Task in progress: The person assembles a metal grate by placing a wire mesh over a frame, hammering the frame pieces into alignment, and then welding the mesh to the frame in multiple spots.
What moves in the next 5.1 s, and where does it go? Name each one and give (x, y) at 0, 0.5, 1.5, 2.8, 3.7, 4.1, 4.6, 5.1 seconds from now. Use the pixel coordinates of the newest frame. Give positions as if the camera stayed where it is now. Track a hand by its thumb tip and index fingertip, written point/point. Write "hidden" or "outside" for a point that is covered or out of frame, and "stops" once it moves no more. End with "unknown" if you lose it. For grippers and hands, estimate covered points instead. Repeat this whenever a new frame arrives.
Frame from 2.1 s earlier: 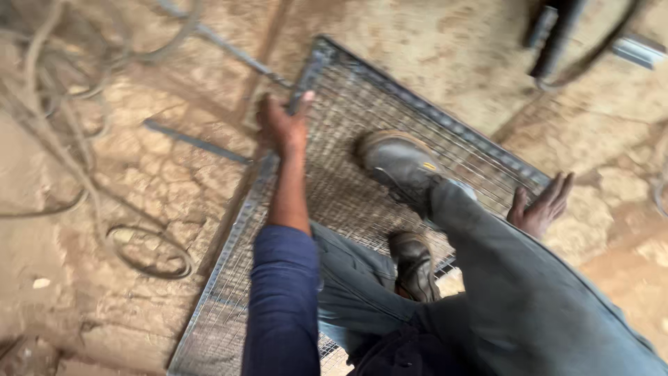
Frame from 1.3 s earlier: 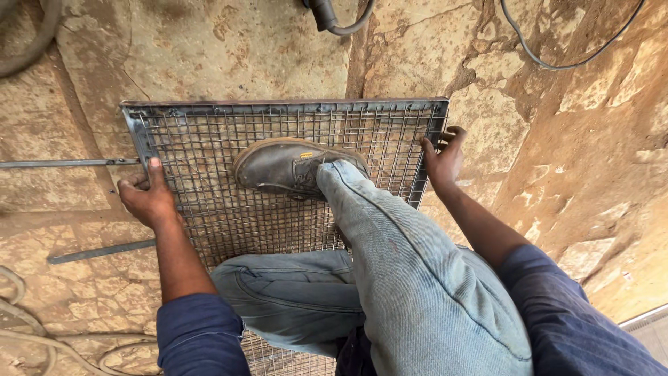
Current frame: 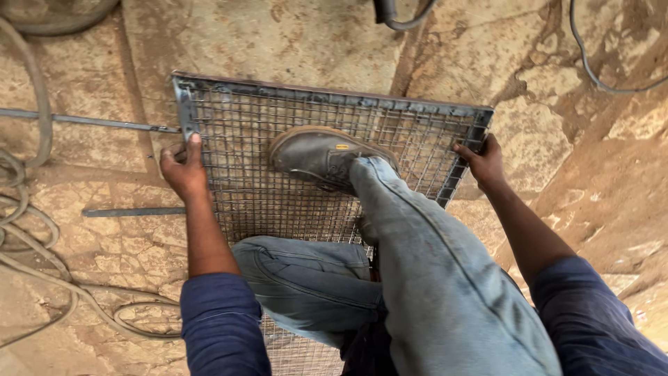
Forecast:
left hand: (196, 136)/(186, 147) (210, 132)/(175, 146) (228, 151)/(179, 170) (231, 218)/(199, 208) (297, 174)/(237, 156) (292, 176)/(238, 164) (129, 270)/(100, 267) outside
right hand: (456, 148)/(470, 140) (450, 146)/(458, 138) (458, 125)/(466, 117) (248, 162)/(214, 144) (277, 183)/(261, 165) stops

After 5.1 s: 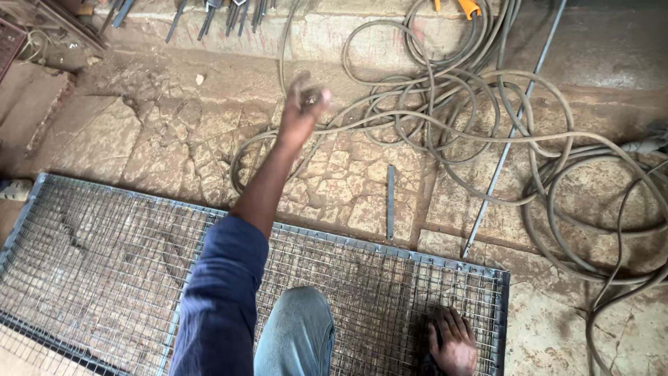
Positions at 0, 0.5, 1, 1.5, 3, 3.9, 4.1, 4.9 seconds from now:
metal-handled hammer: hidden hidden hidden hidden (417, 269) (451, 252) (452, 252) (466, 259)
left hand: (327, 98)/(308, 74) (282, 26)/(244, 24) unknown
right hand: (431, 321)/(440, 309) (433, 321)/(440, 309) (432, 322)/(440, 308) (437, 324)/(443, 312) (434, 328)/(438, 319) (432, 330)/(442, 316) (434, 332)/(443, 314) (496, 344)/(506, 336)

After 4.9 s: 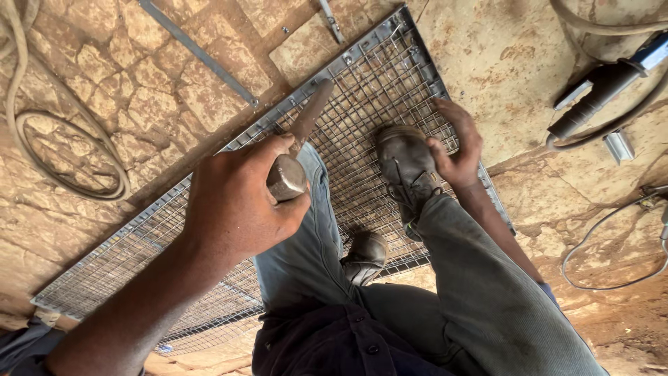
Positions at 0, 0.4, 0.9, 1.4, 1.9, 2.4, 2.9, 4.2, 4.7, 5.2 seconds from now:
metal-handled hammer: (295, 151) (342, 119) (351, 104) (370, 104) (354, 106) (366, 101) (368, 86) (440, 147) (414, 171) (453, 92)
left hand: (303, 184)/(293, 140) (347, 154)/(335, 105) (356, 141)/(344, 95) (371, 143)/(378, 41) (356, 143)/(349, 101) (365, 146)/(352, 101) (371, 127)/(353, 96) (370, 150)/(399, 112) (365, 158)/(397, 118) (368, 153)/(401, 113)
right hand: (427, 136)/(437, 107) (492, 123)/(509, 93) (531, 115)/(554, 86) (605, 86)/(651, 79) (583, 99)/(634, 78) (579, 94)/(635, 75) (551, 80)/(602, 68) (448, 156)/(450, 138) (423, 141)/(434, 148) (442, 127)/(451, 135)

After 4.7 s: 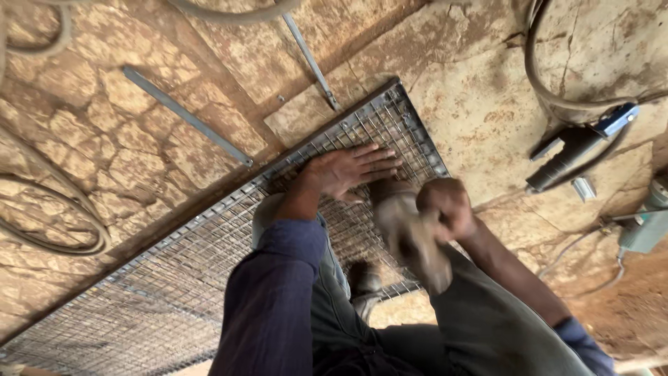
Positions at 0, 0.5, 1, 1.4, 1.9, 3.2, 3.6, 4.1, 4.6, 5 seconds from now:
metal-handled hammer: (415, 238) (448, 158) (424, 243) (367, 271) (396, 243) (402, 230) (412, 234) (408, 233) (233, 224) (224, 144)
blue and black welding electrode holder: (584, 144) (584, 144) (584, 144) (584, 144) (584, 144) (470, 147) stops
left hand: (361, 207)/(390, 169) (363, 201)/(394, 165) (400, 306)/(434, 274) (352, 283)/(354, 253) (384, 260)/(377, 221) (393, 238)/(379, 217) (402, 238)/(384, 224) (399, 241)/(381, 220) (233, 240)/(217, 241) (206, 202)/(218, 194)
right hand: (424, 212)/(432, 213) (437, 190)/(444, 192) (411, 235)/(409, 220) (456, 197)/(478, 150) (596, 157)/(641, 153) (466, 147)/(459, 144) (471, 143)/(462, 145) (474, 140)/(465, 142) (474, 140)/(460, 142) (471, 141)/(459, 142)

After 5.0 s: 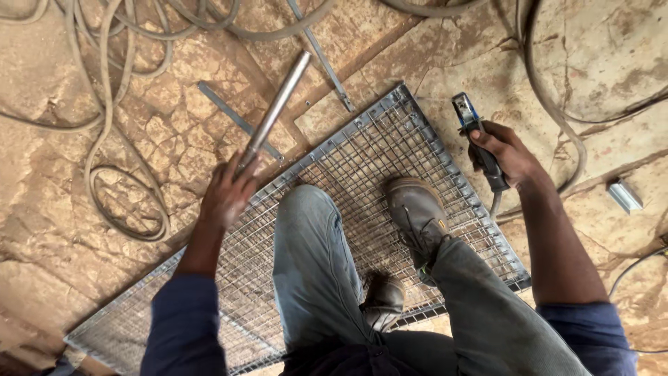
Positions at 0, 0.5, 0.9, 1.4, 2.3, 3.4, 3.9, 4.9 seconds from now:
metal-handled hammer: (261, 134) (239, 108) (239, 108) (240, 96) (268, 206) (360, 177) (389, 183) (377, 179)
blue and black welding electrode holder: (478, 140) (478, 142) (480, 142) (476, 142) (496, 147) (481, 151) (476, 144) (468, 151)
left hand: (243, 183)/(253, 178) (339, 51)/(327, 58) (343, 55)/(334, 65) (267, 134)/(252, 100) (250, 258)/(253, 220) (362, 203)/(351, 174) (387, 205)/(383, 173) (372, 203)/(362, 178)
right hand: (473, 132)/(467, 139) (473, 136)/(468, 141) (473, 136)/(470, 141) (462, 146)/(470, 140) (489, 145)/(485, 141) (475, 151)/(470, 142) (467, 147)/(467, 141) (456, 156)/(459, 152)

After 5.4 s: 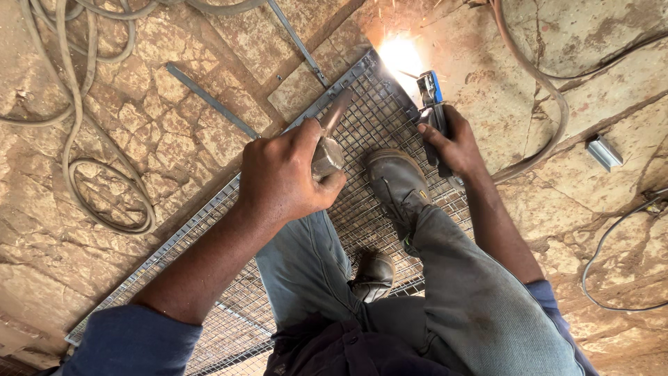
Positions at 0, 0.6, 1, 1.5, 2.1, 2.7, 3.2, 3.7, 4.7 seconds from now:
metal-handled hammer: (330, 138) (330, 135) (332, 134) (332, 136) (332, 134) (332, 137) (333, 137) (359, 172) (398, 92)
blue and black welding electrode holder: (434, 116) (411, 117) (410, 115) (413, 114) (408, 114) (442, 99) (475, 79) stops
left hand: (334, 164)/(316, 137) (332, 159)/(316, 135) (339, 162)/(320, 137) (338, 164)/(317, 144) (337, 164)/(318, 138) (338, 162)/(319, 137) (337, 165)/(322, 131) (319, 152)/(326, 129) (337, 107)/(294, 90)
right hand: (419, 126)/(430, 119) (392, 141)/(419, 110) (390, 140)/(416, 111) (391, 138)/(407, 124) (388, 138)/(414, 111) (421, 115)/(446, 101) (399, 115)/(446, 77) (381, 176)/(379, 157) (399, 113)/(409, 121)

